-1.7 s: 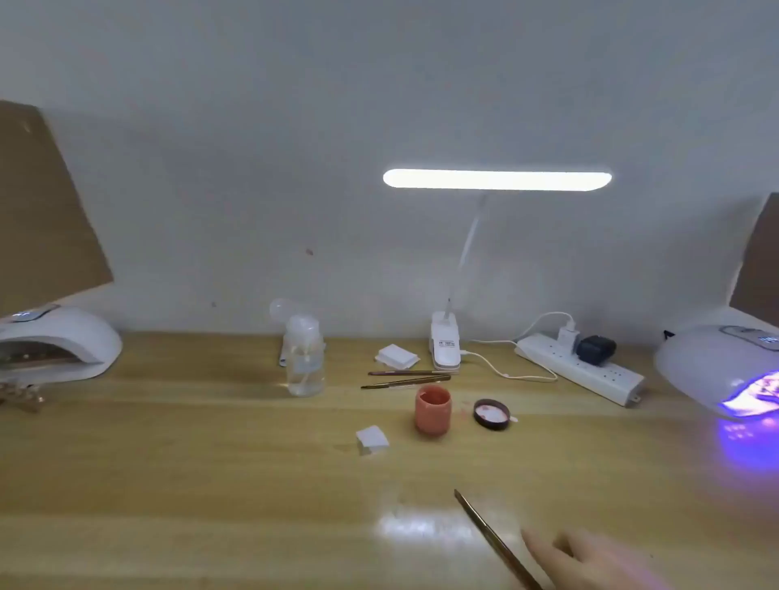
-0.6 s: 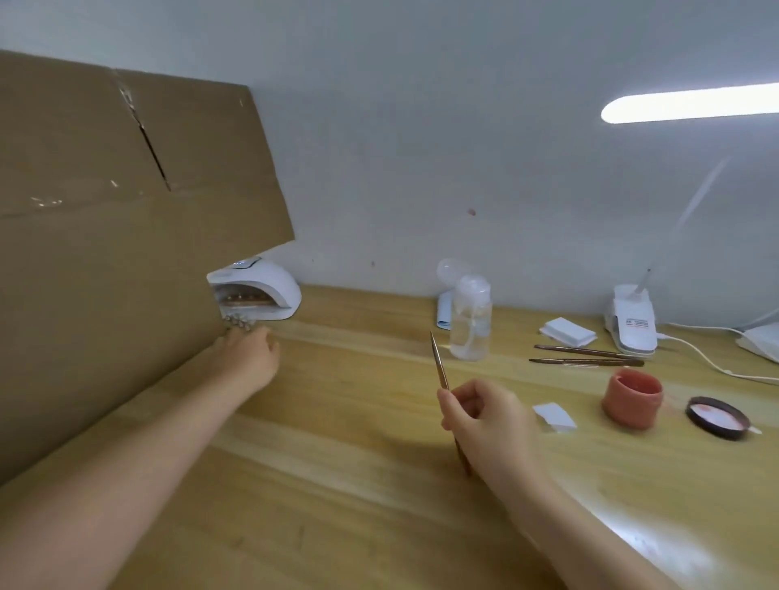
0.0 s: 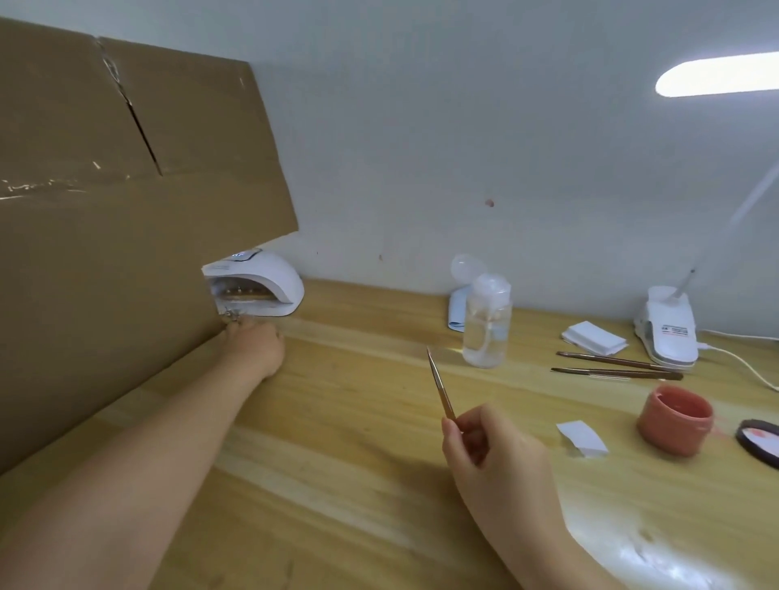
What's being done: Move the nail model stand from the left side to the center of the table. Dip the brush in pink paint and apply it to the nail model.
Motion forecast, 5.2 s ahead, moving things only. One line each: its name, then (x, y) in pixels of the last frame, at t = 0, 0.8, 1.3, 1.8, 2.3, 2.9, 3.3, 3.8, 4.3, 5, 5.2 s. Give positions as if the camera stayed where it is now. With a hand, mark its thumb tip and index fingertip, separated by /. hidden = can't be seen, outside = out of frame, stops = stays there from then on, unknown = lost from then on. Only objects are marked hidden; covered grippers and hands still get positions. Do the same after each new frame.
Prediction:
copper-handled nail brush: (450, 414) (451, 411) (458, 408) (727, 376) outside (742, 461) (657, 416) (595, 391) (589, 396) (583, 393) (590, 396)
wooden nail model stand: (234, 319) (290, 344) (322, 347) (588, 453) (732, 540) (730, 546) (730, 546) (718, 535) (705, 507) (669, 497) (669, 497)
nail tip on metal peg: hidden hidden hidden (638, 433) outside outside outside outside (766, 501) (719, 491) (719, 491)
nail tip on metal peg: hidden hidden hidden (609, 436) (763, 528) (771, 535) (771, 535) (754, 526) (730, 493) (685, 480) (685, 480)
left hand: (278, 331)/(266, 333) (274, 326)/(318, 327) (312, 356)/(330, 347) (571, 461)/(584, 418) (730, 537)/(715, 467) (754, 494)/(768, 475) (670, 428)/(678, 413) (609, 398)/(621, 395) (599, 385)/(624, 372) (588, 383)/(616, 375) (596, 386)/(623, 379)
right hand: (442, 430)/(457, 446) (444, 428)/(458, 445) (453, 423)/(464, 439) (717, 352)/(714, 380) outside (735, 432)/(695, 444) outside (768, 557)/outside (762, 526)/(767, 503) (717, 446)/(731, 386) (683, 445)/(708, 376)

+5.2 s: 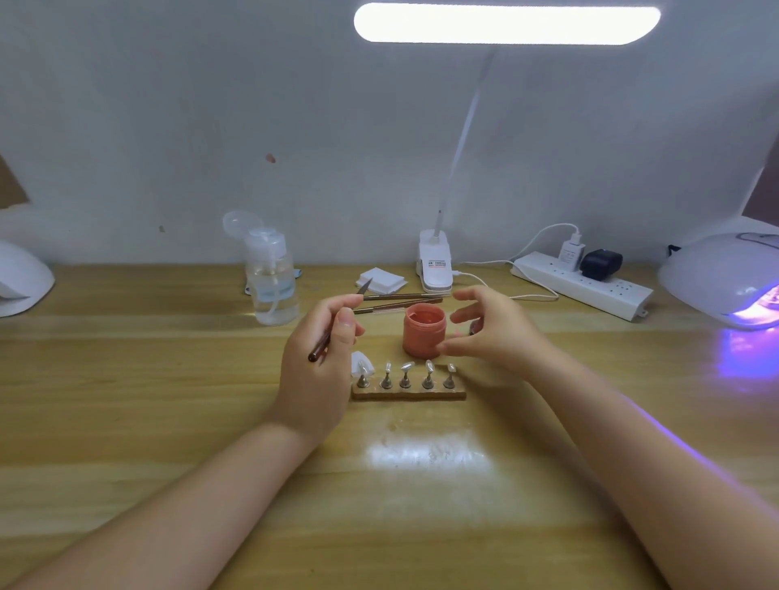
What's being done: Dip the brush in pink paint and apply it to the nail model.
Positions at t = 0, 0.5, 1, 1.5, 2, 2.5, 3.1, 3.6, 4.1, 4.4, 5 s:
copper-handled nail brush: (338, 321) (344, 322) (345, 310) (359, 306) (360, 294) (400, 266) (424, 274) (382, 279) (359, 286) (357, 304) (391, 354)
wooden nail model stand: (408, 391) (408, 391) (408, 391) (408, 391) (408, 391) (408, 391) (408, 390) (430, 386) stops
pink paint jar: (424, 331) (425, 330) (443, 309) (432, 332) stops
nail tip on metal peg: (449, 377) (449, 377) (449, 377) (449, 377) (449, 377) (449, 377) (447, 374) (468, 370) (470, 369) (470, 369) (470, 340)
nail tip on metal peg: (428, 376) (428, 376) (428, 376) (428, 376) (428, 376) (428, 376) (427, 374) (448, 370) stops
left hand: (341, 310)/(364, 300) (350, 313)/(369, 301) (349, 305)/(367, 284) (363, 304)/(377, 296) (364, 282)/(379, 284) (402, 250)/(409, 262) (421, 267)/(425, 281) (379, 272)/(393, 280) (356, 277)/(369, 284) (355, 301)/(375, 293) (416, 342)/(426, 329)
right hand: (431, 350)/(449, 291) (416, 350)/(437, 290) (435, 327)/(464, 260) (431, 344)/(454, 279) (472, 316)/(490, 298) (463, 388)/(464, 366) (442, 386)/(443, 367) (463, 378)/(462, 361) (466, 372)/(463, 364) (466, 372)/(464, 373) (468, 346)/(468, 347)

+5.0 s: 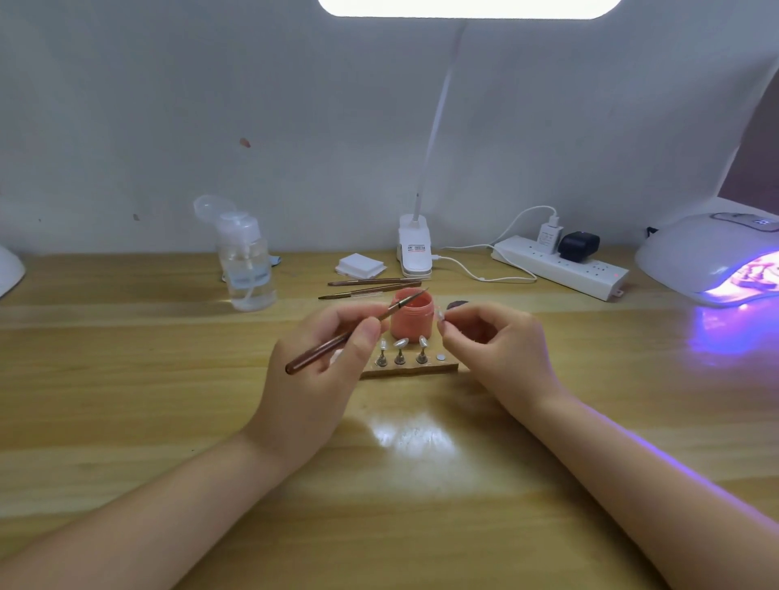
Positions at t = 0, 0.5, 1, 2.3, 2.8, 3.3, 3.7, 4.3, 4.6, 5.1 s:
copper-handled nail brush: (355, 331) (371, 356) (366, 365) (365, 372) (390, 242) (383, 252) (333, 265) (356, 305) (384, 345) (381, 355)
left hand: (379, 319)/(391, 305) (389, 341)/(403, 320) (384, 343)/(400, 339) (387, 348)/(400, 348) (399, 246)/(394, 262) (386, 254)/(396, 267) (338, 268)/(349, 272) (380, 293)/(391, 278) (399, 332)/(411, 310) (393, 334)/(411, 327)
right hand: (440, 326)/(438, 326) (438, 320)/(436, 310) stops

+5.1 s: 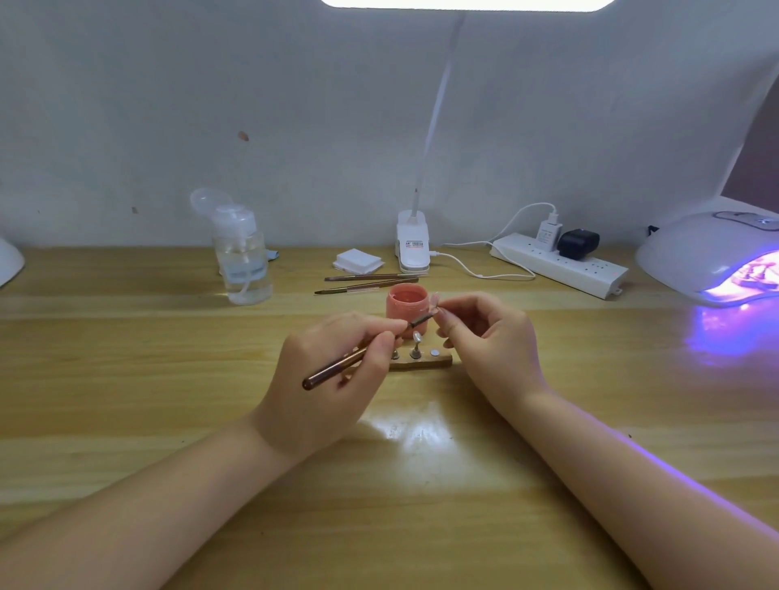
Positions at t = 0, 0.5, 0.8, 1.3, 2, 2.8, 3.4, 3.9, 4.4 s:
copper-handled nail brush: (371, 348) (363, 345) (358, 308) (373, 316) (378, 325) (374, 323) (368, 339) (374, 326) (333, 262)
nail tip on metal peg: (435, 305) (434, 306) (451, 282) (453, 269) (443, 275) (441, 280) (445, 280) (440, 282) (449, 298)
left hand: (383, 327)/(403, 321) (370, 321)/(395, 321) (380, 306)/(388, 269) (387, 309)/(402, 275) (394, 316)/(411, 286) (393, 314)/(409, 284) (380, 322)/(406, 306) (386, 314)/(408, 289) (363, 258)/(379, 261)
right hand: (437, 315)/(433, 308) (436, 316)/(430, 310) (452, 289)/(451, 282) (450, 277)/(450, 268) (443, 285)/(441, 275) (439, 290)/(438, 281) (442, 289)/(439, 283) (440, 293)/(435, 287) (452, 310)/(446, 302)

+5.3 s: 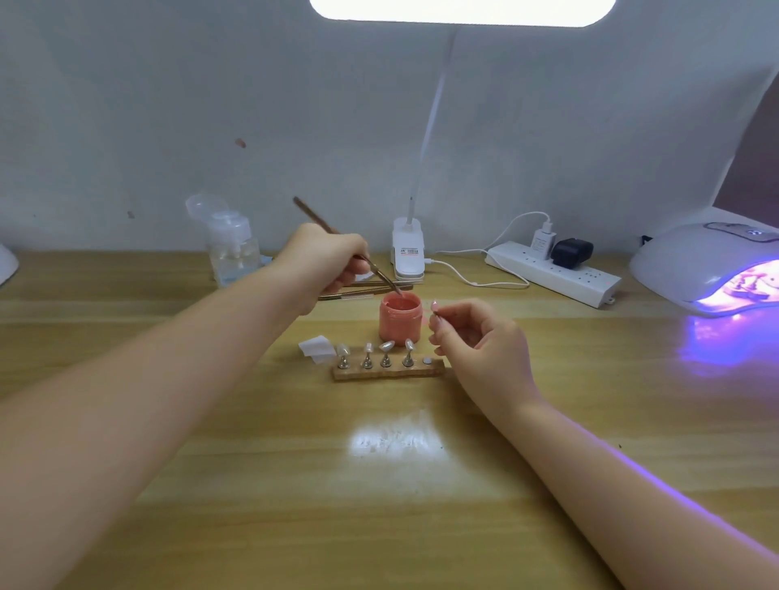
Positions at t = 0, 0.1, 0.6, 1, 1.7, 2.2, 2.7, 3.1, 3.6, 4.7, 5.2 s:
copper-handled nail brush: (349, 247) (333, 252) (304, 265) (361, 335) (366, 368) (359, 365) (362, 355) (356, 346) (358, 349) (316, 334) (316, 334)
nail tip on metal peg: (435, 311) (434, 311) (433, 309) (438, 297) (436, 295) (433, 297) (430, 297) (432, 299) (427, 302) (435, 322) (427, 352)
left hand: (361, 255)/(365, 262) (345, 251)/(350, 259) (325, 262)/(331, 267) (393, 313)/(405, 300) (389, 345)/(407, 331) (380, 337)/(402, 327) (385, 333)/(401, 320) (376, 325)/(395, 315) (380, 329)/(399, 317) (328, 312)/(345, 303) (327, 313)/(343, 311)
right hand: (436, 323)/(431, 316) (435, 323)/(430, 315) (433, 322)/(428, 313) (438, 307)/(436, 297) (434, 302)/(431, 294) (432, 307)/(429, 298) (433, 309)/(430, 298) (433, 311)/(429, 301) (429, 313)/(425, 304) (432, 328)/(434, 327) (421, 357)/(423, 351)

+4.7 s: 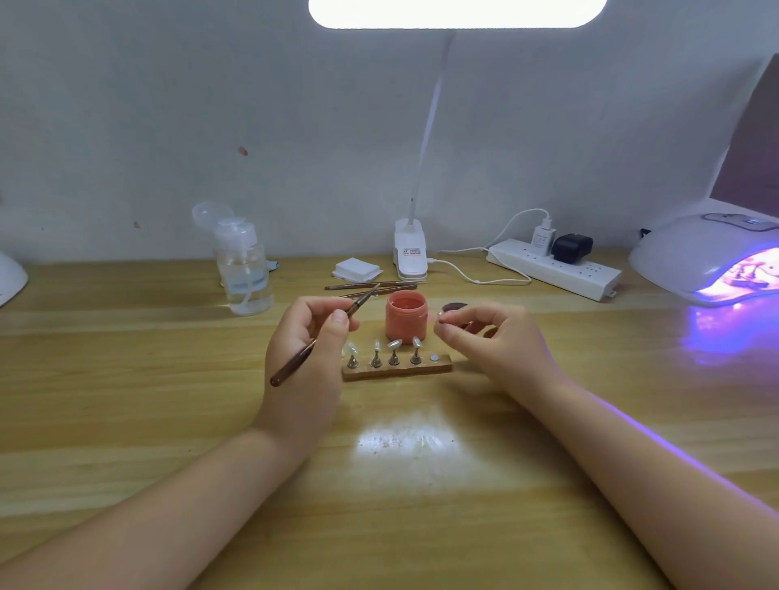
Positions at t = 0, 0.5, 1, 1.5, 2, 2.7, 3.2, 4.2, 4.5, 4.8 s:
copper-handled nail brush: (326, 335) (326, 335) (329, 339) (339, 339) (326, 268) (399, 259) (353, 246) (335, 312) (361, 343) (362, 344)
wooden nail model stand: (396, 367) (396, 367) (407, 361) (412, 360) stops
nail tip on metal peg: (441, 320) (434, 350) (441, 343) hidden hidden hidden hidden hidden (448, 343) (448, 343)
nail tip on metal peg: (416, 353) (416, 353) (425, 345) (429, 343) (424, 327) (424, 324) (422, 324) (429, 299) stops
left hand: (338, 312)/(353, 304) (336, 314)/(352, 311) (353, 320)/(365, 315) (363, 324)/(374, 321) (358, 259)/(362, 262) (401, 277)/(396, 276) (368, 250)/(367, 257) (366, 302)/(377, 284) (387, 329)/(397, 300) (384, 326)/(393, 304)
right hand: (438, 326)/(440, 324) (428, 354)/(430, 348) (428, 352)/(453, 356) (427, 334)/(434, 340) (422, 334)/(421, 335) (421, 333)/(420, 326) (419, 335)/(418, 330) (426, 308)/(427, 300) stops

